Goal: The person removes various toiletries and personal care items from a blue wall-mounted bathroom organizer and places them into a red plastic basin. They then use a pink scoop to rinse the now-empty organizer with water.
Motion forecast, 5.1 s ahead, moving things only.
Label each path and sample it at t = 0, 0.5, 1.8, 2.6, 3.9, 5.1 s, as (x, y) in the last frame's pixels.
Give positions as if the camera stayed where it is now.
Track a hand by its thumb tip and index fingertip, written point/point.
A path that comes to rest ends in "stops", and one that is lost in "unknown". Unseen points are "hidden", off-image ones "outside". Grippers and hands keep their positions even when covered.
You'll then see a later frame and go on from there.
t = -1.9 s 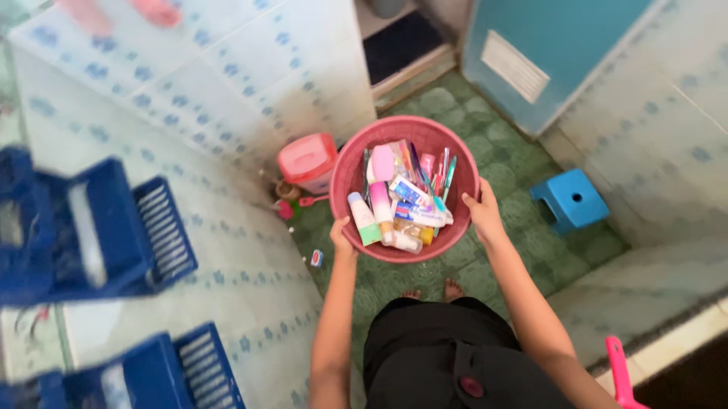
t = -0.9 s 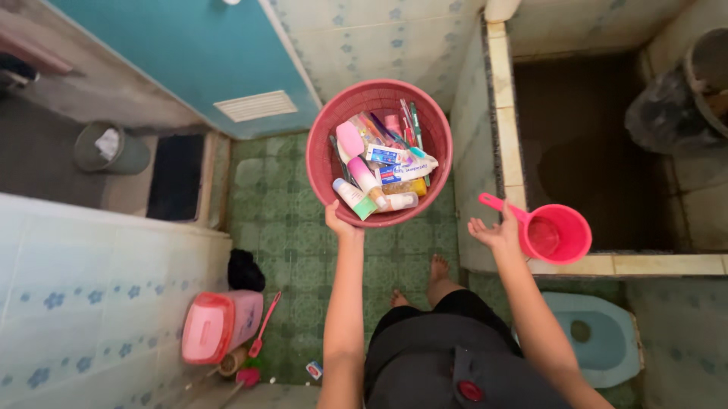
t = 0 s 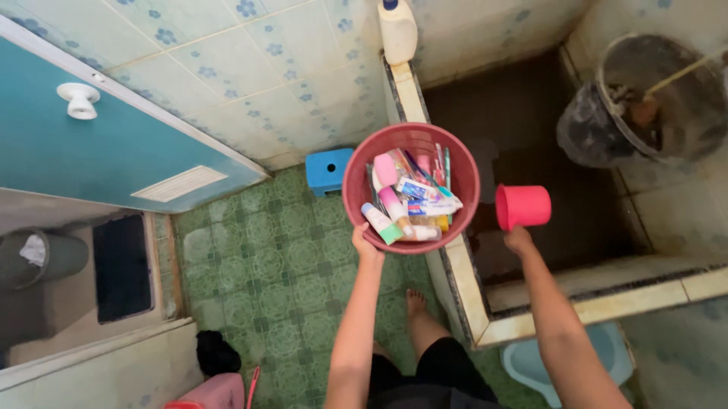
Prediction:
red plastic basin of toiletries: (411, 187) (419, 178) (434, 161) (446, 180) hidden hidden
pink water scoop: (522, 207) (498, 235) (554, 143) (308, 202) outside outside
left hand: (364, 221)/(368, 209) (377, 223)/(383, 212) (405, 206)/(390, 197) (290, 233)/(281, 228) outside outside
right hand: (507, 234)/(508, 229) (483, 257)/(489, 258) (561, 189)/(561, 192) (377, 194)/(378, 201) outside outside

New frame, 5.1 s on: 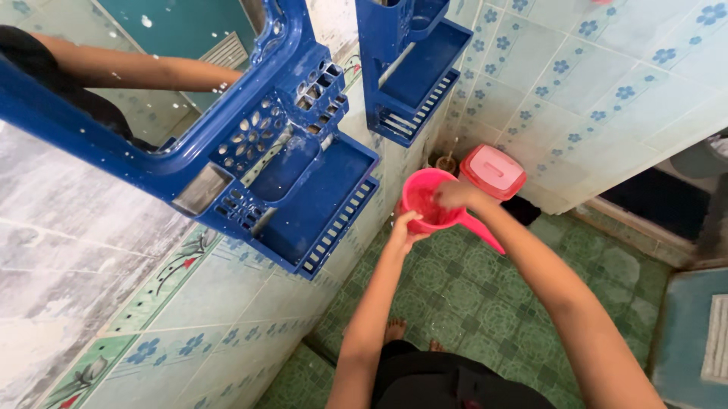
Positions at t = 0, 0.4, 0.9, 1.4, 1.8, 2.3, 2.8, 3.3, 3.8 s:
pink water scoop: (431, 201) (436, 199) (430, 199) (417, 226) (400, 236) (398, 248) (383, 248) (427, 213) (490, 63)
left hand: (417, 214)/(407, 196) (417, 211)/(414, 195) (413, 212)/(410, 197) (405, 232)/(406, 221) (387, 250)/(381, 234) (382, 260)/(382, 246) (366, 265)/(367, 250) (395, 211)/(401, 213) (435, 95)/(433, 73)
right hand: (435, 198)/(436, 201) (417, 163)/(419, 166) (424, 195)/(426, 197) (377, 180)/(368, 182) (412, 211)/(402, 212) (366, 222)/(360, 228) (398, 232)/(412, 228) (461, 232)/(447, 236) (506, 82)/(501, 85)

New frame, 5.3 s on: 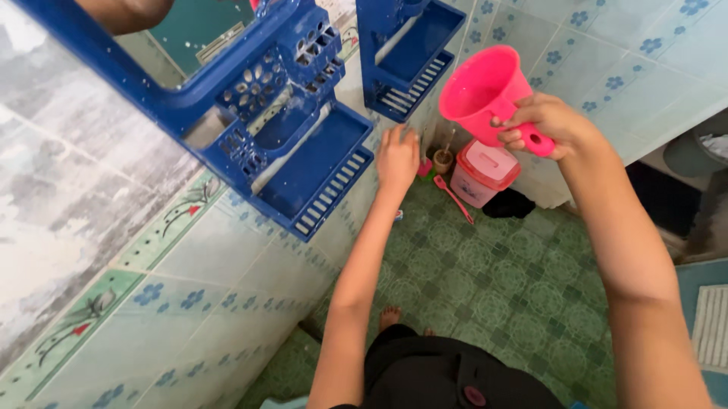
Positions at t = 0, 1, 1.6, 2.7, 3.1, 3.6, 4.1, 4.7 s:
pink water scoop: (486, 94) (378, 107) (395, 95) (396, 101) (450, 66) (365, 34) (517, 24) outside
left hand: (413, 137)/(412, 127) (349, 159)/(327, 138) (346, 168)/(311, 144) (335, 176)/(297, 167) (337, 152)/(327, 145) (314, 106)/(298, 60) (302, 129)/(292, 99) (411, 130)/(417, 116)
right hand: (510, 121)/(499, 117) (407, 165)/(387, 150) (405, 157)/(392, 141) (423, 147)/(409, 136) (458, 113)/(447, 97) (397, 77)/(374, 45) (500, 51)/(500, 38) (488, 23)/outside

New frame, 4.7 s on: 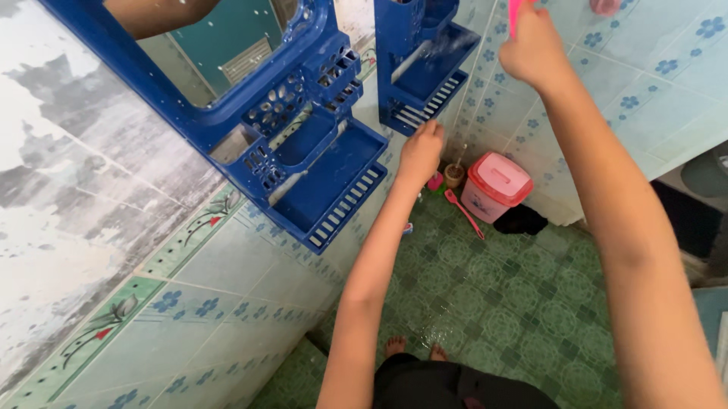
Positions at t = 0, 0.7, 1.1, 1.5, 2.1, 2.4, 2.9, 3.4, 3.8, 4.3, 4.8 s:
pink water scoop: (515, 14) (567, 118) (506, 174) (501, 178) (498, 178) (501, 179) (536, 180) (540, 180) (546, 189) (653, 274) outside
left hand: (432, 146)/(439, 133) (433, 198)/(423, 176) (381, 210)/(373, 208) (357, 217)/(361, 208) (366, 220)/(373, 210) (385, 212)/(387, 207) (416, 133)/(421, 137) (438, 143)/(439, 153) (463, 176)/(458, 176) (545, 235)/(548, 238) (691, 408)/outside
right hand: (512, 45)/(514, 16) (516, 185)/(531, 157) (485, 220)/(495, 201) (474, 222)/(483, 203) (469, 219)/(477, 202) (472, 218)/(480, 203) (503, 221)/(513, 206) (505, 220)/(514, 206) (509, 229)/(519, 215) (590, 301)/(612, 288) outside

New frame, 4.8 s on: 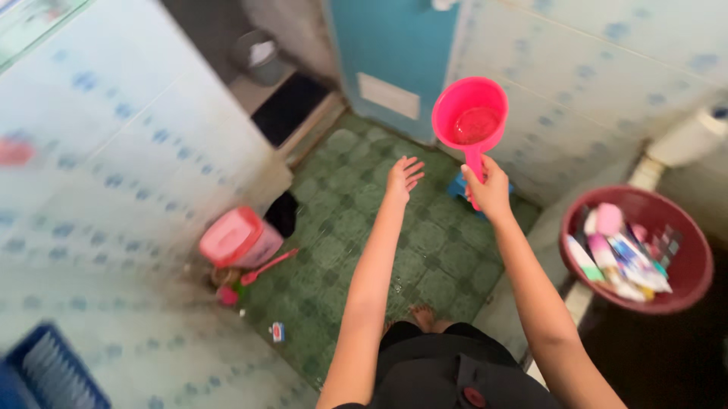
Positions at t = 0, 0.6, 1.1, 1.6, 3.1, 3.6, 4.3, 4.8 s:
red plastic basin of toiletries: (637, 250) (637, 250) (637, 250) (623, 245) (353, 246) (302, 310) (290, 326) (274, 351)
pink water scoop: (470, 115) outside (686, 365) (679, 352) hidden hidden hidden hidden
left hand: (407, 155)/(419, 156) (561, 212)/(554, 216) (562, 217)/(551, 217) (554, 234)/(563, 215) (234, 257)/(260, 245) (219, 339)/(228, 320) (190, 345)/(213, 323) (197, 365)/(199, 341)
right hand: (464, 170)/(468, 158) (670, 280)/(665, 277) (702, 314)/(701, 320) (646, 296)/(653, 287) (396, 201)/(384, 196) (304, 242)/(289, 239) (249, 279)/(230, 283) (210, 330)/(195, 337)

